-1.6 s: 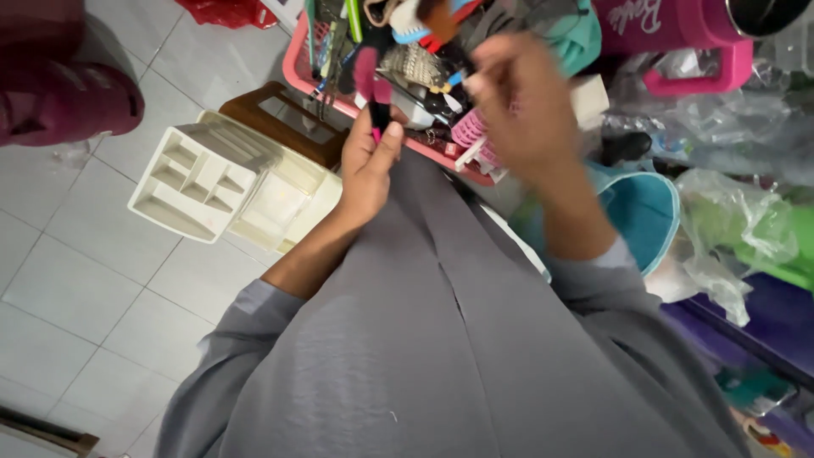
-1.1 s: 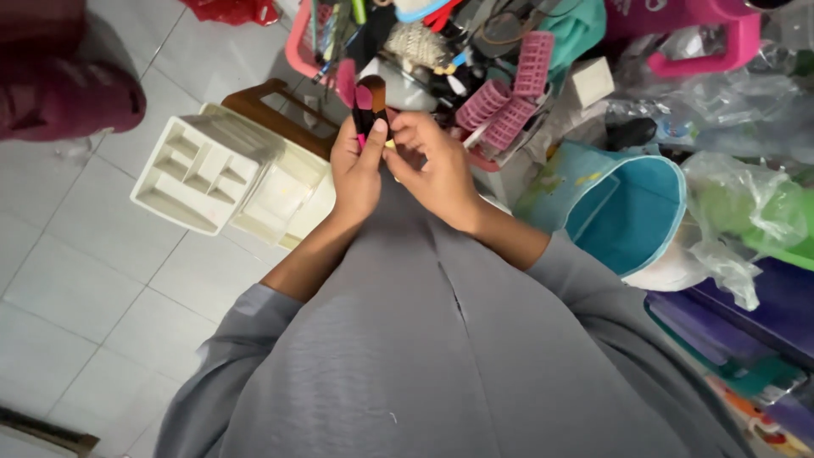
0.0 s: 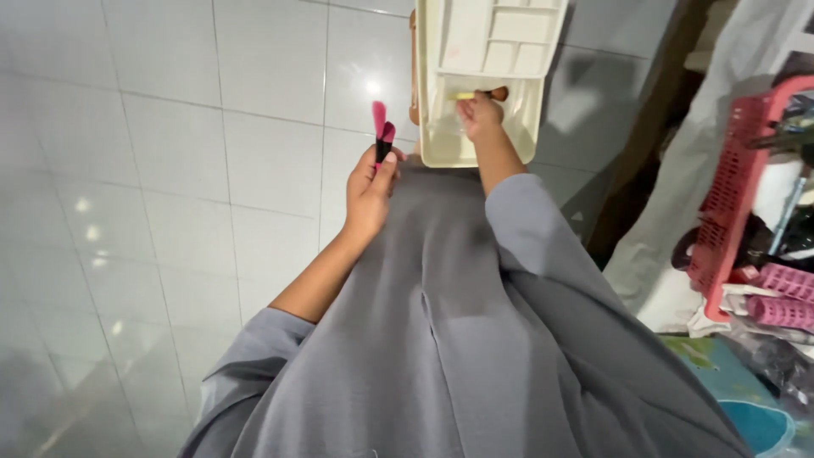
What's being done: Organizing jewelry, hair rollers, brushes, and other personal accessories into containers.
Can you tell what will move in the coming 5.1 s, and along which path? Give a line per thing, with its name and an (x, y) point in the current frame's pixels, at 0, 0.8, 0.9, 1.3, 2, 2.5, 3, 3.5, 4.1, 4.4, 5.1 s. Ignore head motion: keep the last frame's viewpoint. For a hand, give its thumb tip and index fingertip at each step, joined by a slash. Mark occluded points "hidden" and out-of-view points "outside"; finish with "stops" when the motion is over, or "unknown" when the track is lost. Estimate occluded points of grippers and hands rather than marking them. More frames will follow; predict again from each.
small pink and black makeup brush: (385, 146) (467, 127) (472, 122) (490, 84) (477, 88) stops
pink fan makeup brush: (379, 140) (413, 137) (405, 137) (407, 140) (479, 133) (481, 97) stops
left hand: (394, 153)/(404, 157) (420, 150)/(429, 154) (412, 148)/(422, 154) (412, 151)/(421, 159) (440, 172)/(429, 173) (463, 192)/(456, 184) (568, 235)/(565, 217) (713, 356)/(720, 341) outside outside outside
right hand: (476, 87)/(472, 90) (478, 115)/(471, 117) (486, 110)/(478, 112) (496, 93)/(488, 98) (482, 125)/(478, 124) (496, 110)/(490, 110) (609, 237)/(606, 226) outside outside outside outside

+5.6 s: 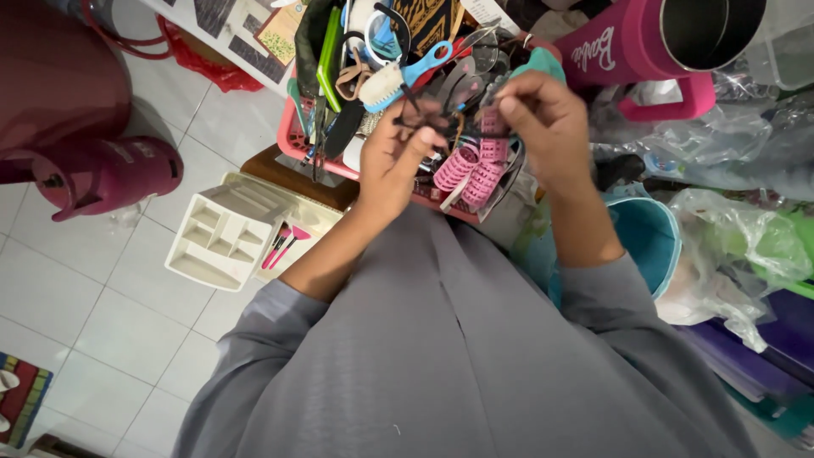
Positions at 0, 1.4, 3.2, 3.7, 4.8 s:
black-framed eyeglasses: (455, 123) (386, 141) (382, 142) (386, 142) (447, 133)
small flat white packet: (490, 11) hidden (496, 20) (529, 71) hidden
left hand: (428, 134)/(428, 106) (354, 138)/(358, 132) (354, 129)/(356, 123) (353, 125)/(359, 120) (411, 115)/(415, 116)
right hand: (507, 103)/(506, 97) (458, 162)/(460, 153) outside (572, 55)/(582, 51) (595, 162)/(609, 145)

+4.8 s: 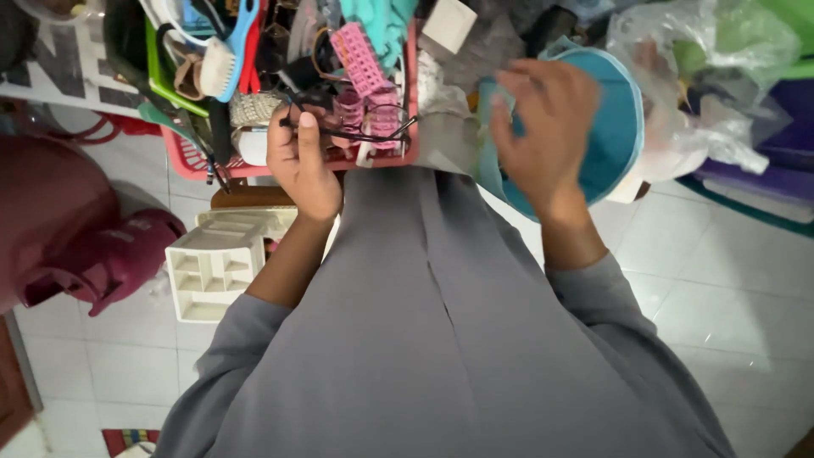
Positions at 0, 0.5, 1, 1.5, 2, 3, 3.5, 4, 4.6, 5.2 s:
black fan makeup brush: (358, 70) (358, 70) (358, 70) (358, 70) (358, 70) (334, 73) (478, 5) (443, 42) (226, 218) (282, 250)
black-framed eyeglasses: (350, 122) (312, 142) (287, 137) (263, 150) (268, 156) (293, 154) (300, 159) (303, 149) (155, 270) (189, 365)
teal cloth: (379, 28) (406, 52) (425, 51) (416, 52) (356, 46) (338, 60) (329, 66) stops
left hand: (303, 118)/(311, 117) (264, 141)/(273, 135) (252, 140)/(260, 134) (225, 154)/(224, 145) (229, 159)/(224, 155) (270, 144)/(251, 143) (283, 151)/(210, 135) (261, 151)/(249, 147) (148, 295)/(138, 295) (177, 395)/(174, 396)
right hand: (502, 99)/(505, 76) (429, 53)/(409, 24) (447, 69)/(451, 49) (453, 70)/(451, 51) (389, 73)/(373, 49) (348, 90)/(344, 81) outside (442, 68)/(485, 0) (250, 213)/(245, 200) (288, 242)/(289, 239)

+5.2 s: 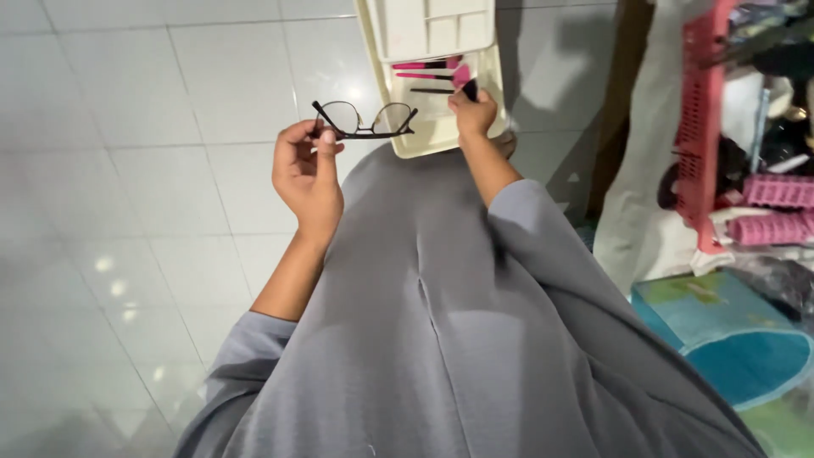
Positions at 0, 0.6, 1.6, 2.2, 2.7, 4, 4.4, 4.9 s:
black fan makeup brush: (448, 90) (429, 78) (407, 97) stops
black-framed eyeglasses: (364, 121) (355, 109) (557, 142) (609, 185) (602, 185) (633, 230) (636, 241) (643, 213)
crumpled white tissue: (672, 254) (672, 254) (672, 254) (672, 254) (672, 254) (654, 232) (630, 230) (612, 217)
left hand: (328, 133)/(317, 125) (321, 119)/(312, 111) (528, 118)/(527, 103) (576, 158)/(580, 147) (606, 182)/(616, 181) (642, 231)/(648, 233) (645, 239)/(650, 243) (638, 221)/(647, 224)
right hand: (455, 90)/(460, 90) (447, 88)/(465, 75) (622, 163)/(584, 156) (634, 224)/(631, 210) (633, 279)/(662, 267) (683, 316)/(696, 305) (671, 323)/(714, 333) (639, 337)/(654, 346)

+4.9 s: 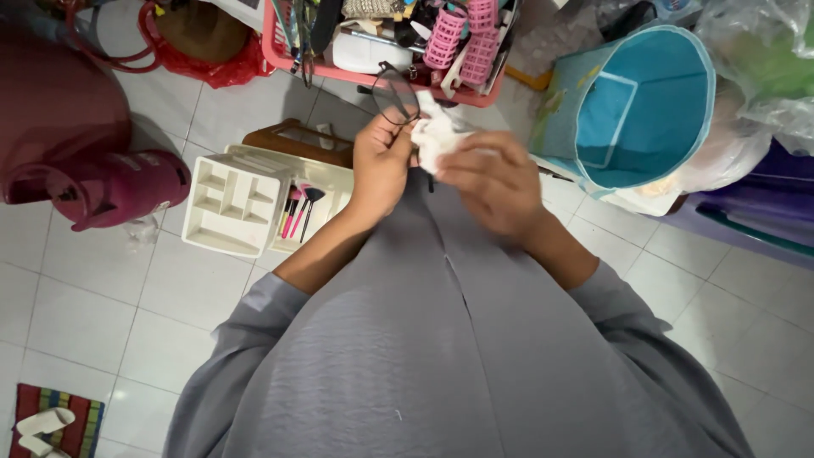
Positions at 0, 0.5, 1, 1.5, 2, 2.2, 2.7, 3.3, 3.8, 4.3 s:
black-framed eyeglasses: (407, 117) (414, 133) (382, 122) (309, 125) (269, 153) (263, 160) (255, 141) (251, 159) (266, 150) (255, 136)
crumpled white tissue: (436, 135) (422, 60) (406, 76) (318, 103) (291, 124) (288, 135) (297, 121) (289, 156) (297, 166) (295, 152)
left hand: (412, 123)/(420, 118) (415, 130)/(423, 128) (383, 113)/(390, 114) (307, 128)/(318, 123) (262, 150)/(273, 143) (255, 159)/(265, 150) (246, 154)/(253, 144) (246, 156)/(244, 142) (256, 149)/(215, 136) (274, 176)/(229, 151)
right hand: (452, 177)/(442, 172) (422, 112)/(418, 105) (427, 86)/(419, 73) (319, 112)/(304, 92) (289, 126)/(272, 122) (281, 137)/(269, 138) (295, 117)/(281, 116) (284, 158)/(276, 149) (297, 165)/(289, 157) (295, 150)/(287, 140)

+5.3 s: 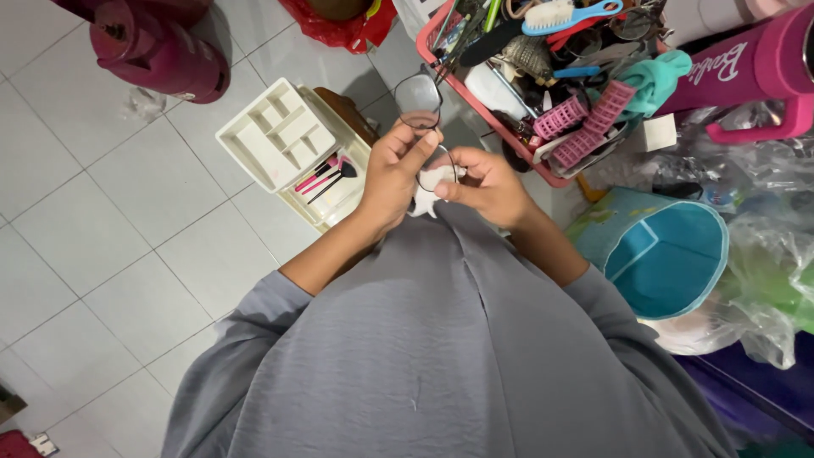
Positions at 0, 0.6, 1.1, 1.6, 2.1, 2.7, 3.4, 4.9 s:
black-framed eyeglasses: (427, 134) (463, 159) (468, 161) (469, 153) (527, 165) (557, 176) (541, 175) (535, 179)
crumpled white tissue: (432, 188) (462, 128) (464, 134) (572, 184) (661, 197) (698, 186) stops
left hand: (433, 138)/(440, 137) (462, 160)/(475, 158) (471, 169)/(483, 174) (475, 158)/(477, 167) (527, 167)/(528, 176) (543, 186)/(539, 189) (517, 159)/(507, 149) (516, 212)/(524, 188)
right hand: (442, 186)/(433, 169) (495, 121)/(485, 109) (506, 134)/(493, 116) (588, 179)/(590, 169) (649, 202)/(669, 195) (596, 184)/(592, 147) (567, 179)/(559, 161) (547, 177)/(547, 158)

